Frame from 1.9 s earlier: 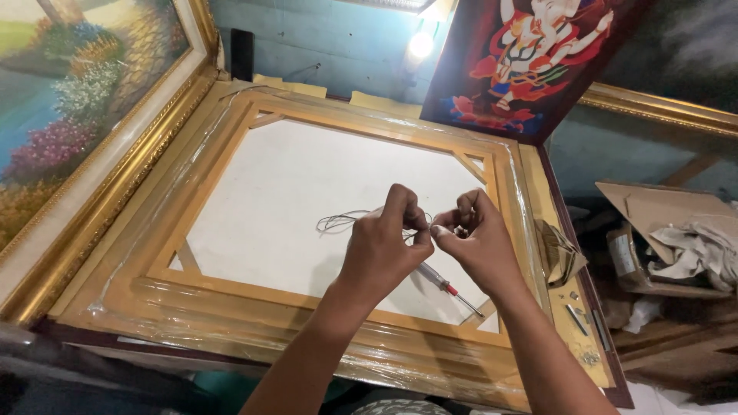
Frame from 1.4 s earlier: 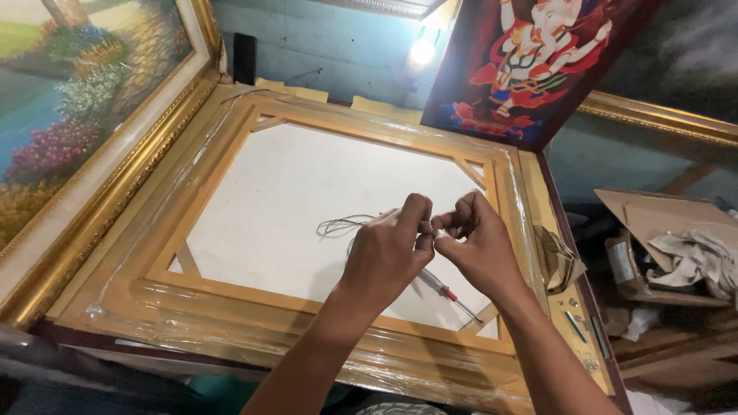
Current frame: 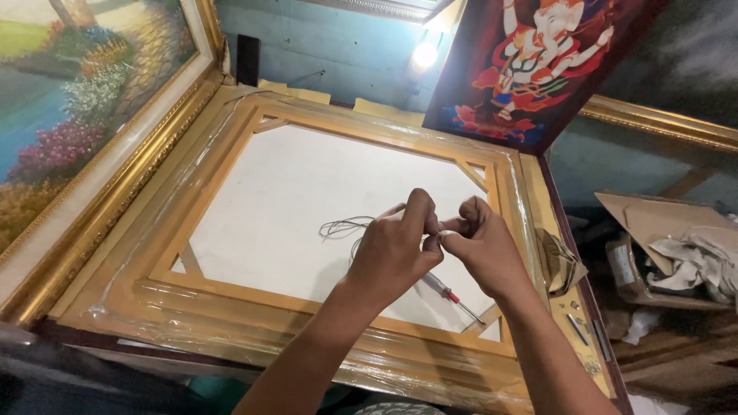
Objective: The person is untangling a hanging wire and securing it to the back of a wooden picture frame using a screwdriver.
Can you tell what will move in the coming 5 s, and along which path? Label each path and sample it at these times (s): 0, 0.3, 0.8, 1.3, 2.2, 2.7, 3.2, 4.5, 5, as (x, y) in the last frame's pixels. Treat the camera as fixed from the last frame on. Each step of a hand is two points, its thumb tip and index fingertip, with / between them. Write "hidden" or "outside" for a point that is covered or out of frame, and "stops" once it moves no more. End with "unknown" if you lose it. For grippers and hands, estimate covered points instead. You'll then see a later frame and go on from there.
thin dark hanging wire: (360, 225) (357, 226) (360, 224) (411, 237) (369, 222) (359, 214) (332, 211) (400, 224) (407, 221)
left hand: (433, 234)/(431, 225) (429, 238)/(408, 214) (425, 235)/(429, 225) (427, 235)/(414, 213) (447, 232)/(441, 234) (428, 236)/(403, 224) (388, 238)/(382, 227) (403, 268)/(405, 254) (425, 256)/(432, 253)
right hand: (443, 240)/(460, 223) (438, 237)/(455, 222) (434, 236)/(455, 225) (456, 231)/(477, 215) (452, 242)/(478, 229) (443, 239)/(464, 225) (395, 248)/(422, 238) (407, 254)/(406, 258) (437, 247)/(430, 253)

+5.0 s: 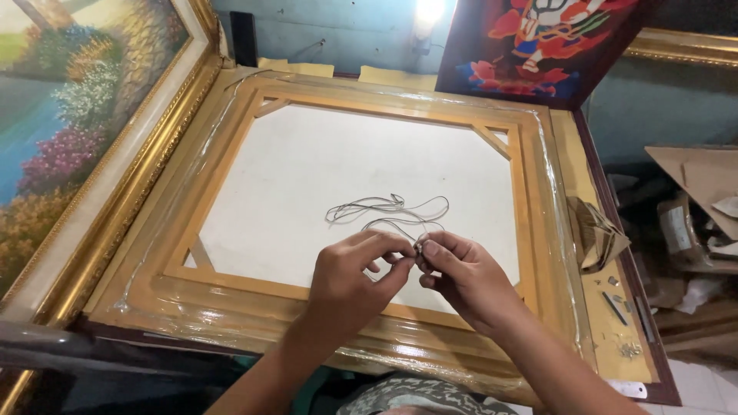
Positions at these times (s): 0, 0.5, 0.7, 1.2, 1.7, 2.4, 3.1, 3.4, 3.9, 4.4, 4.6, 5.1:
thin dark hanging wire: (389, 219) (389, 218) (388, 219) (387, 218) (388, 218) (386, 212) (352, 214) (393, 221) (343, 218) (346, 213) (334, 218) (353, 213)
left hand: (407, 260)/(413, 258) (409, 262)/(412, 260) (406, 263)/(411, 258) (402, 257)/(413, 258) (416, 263)/(419, 264) (401, 249)/(412, 257) (430, 262)/(432, 259) (422, 250)/(425, 252) (428, 248)/(431, 251) (437, 234)/(427, 245) (444, 236)/(433, 245) (443, 262)/(441, 256)
right hand: (426, 245)/(420, 251) (428, 254)/(420, 256) (427, 256)/(425, 257) (430, 257)/(428, 263) (442, 264)/(441, 265) (436, 262)/(439, 260) (444, 251)/(426, 256) (440, 254)/(427, 252) (447, 248)/(431, 250) (449, 251)/(445, 248) (456, 253)/(445, 249) (454, 252)/(437, 252)

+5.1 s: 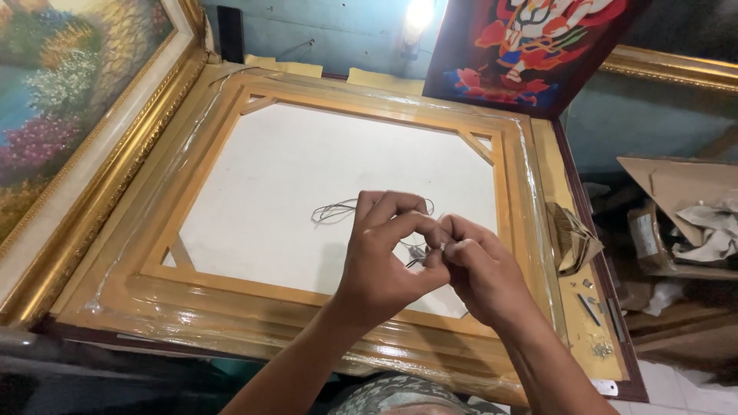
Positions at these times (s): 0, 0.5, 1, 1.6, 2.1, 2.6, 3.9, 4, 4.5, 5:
thin dark hanging wire: (345, 209) (327, 215) (346, 209) (343, 209) (371, 209) (375, 212) (395, 224) (396, 224) (401, 221) (400, 220)
left hand: (433, 258)/(432, 251) (439, 236)/(428, 235) (442, 256)/(441, 254) (417, 235)/(417, 230) (414, 246)/(417, 235) (410, 248)/(416, 228) (404, 261)/(381, 235) (402, 258)/(382, 233) (406, 261)/(393, 234) (413, 253)/(389, 232)
right hand: (443, 249)/(427, 249) (452, 250)/(437, 247) (454, 248)/(438, 249) (431, 236)/(419, 248) (428, 253)/(421, 248) (434, 237)/(425, 234) (426, 256)/(427, 239) (427, 252)/(428, 237) (419, 255)/(432, 251) (423, 248)/(455, 250)

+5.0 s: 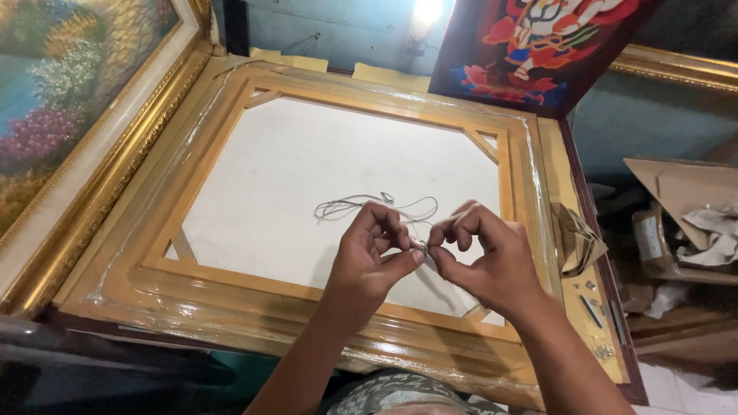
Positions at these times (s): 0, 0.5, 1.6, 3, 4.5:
thin dark hanging wire: (407, 219) (364, 207) (354, 206) (331, 214) (408, 268)
left hand: (419, 253)/(396, 231) (428, 258)/(410, 232) (420, 268)/(427, 234) (425, 250)/(430, 252) (419, 264)/(415, 267)
right hand: (430, 248)/(462, 251) (435, 245)/(472, 253) (435, 261)/(429, 258) (443, 244)/(422, 236) (436, 270)/(466, 241)

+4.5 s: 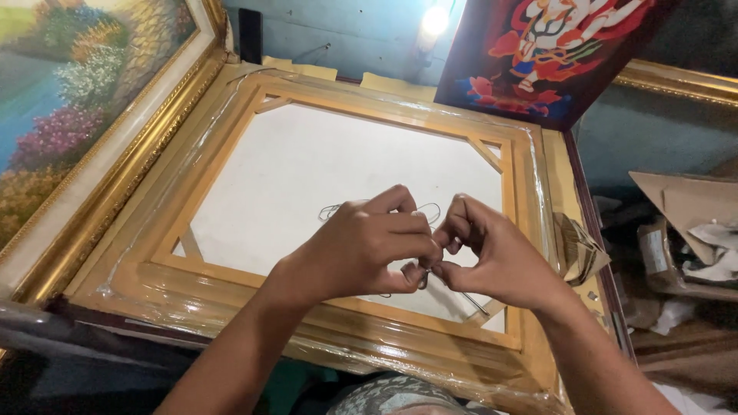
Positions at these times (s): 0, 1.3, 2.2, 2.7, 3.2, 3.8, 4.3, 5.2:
thin dark hanging wire: (409, 265) (346, 213) (412, 253) (406, 256) (408, 251) (383, 213) (401, 253) (384, 216)
left hand: (420, 260)/(416, 263) (426, 262)/(432, 266) (426, 253)/(427, 253) (408, 256)/(421, 256) (418, 248)/(424, 246) (396, 258)/(406, 254) (406, 252)/(411, 249) (405, 265)/(412, 261)
right hand: (437, 268)/(466, 241) (434, 260)/(489, 257) (438, 251)/(474, 241) (432, 260)/(430, 251) (429, 252)/(436, 250) (423, 253)/(435, 249) (418, 254)/(438, 246) (421, 260)/(453, 261)

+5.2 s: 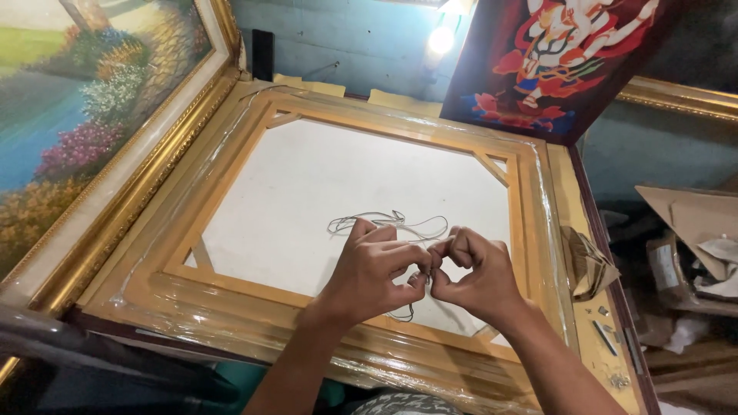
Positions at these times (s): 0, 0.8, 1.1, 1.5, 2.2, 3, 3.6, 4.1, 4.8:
thin dark hanging wire: (398, 226) (410, 265) (417, 255) (412, 255) (414, 256) (412, 257) (415, 257) (408, 246) (412, 240)
left hand: (419, 274)/(426, 270) (413, 265)/(418, 263) (424, 258)/(427, 255) (413, 259)/(417, 254) (414, 260)/(421, 258) (409, 262)/(410, 261) (413, 266)/(417, 263) (400, 264)/(402, 260) (394, 266)/(393, 263)
right hand: (433, 269)/(466, 270) (428, 261)/(445, 254) (438, 257)/(467, 243) (430, 259)/(441, 229) (434, 257)/(438, 236) (420, 264)/(418, 249) (441, 247)/(431, 239) (429, 236)/(428, 242) (449, 225)/(450, 204)

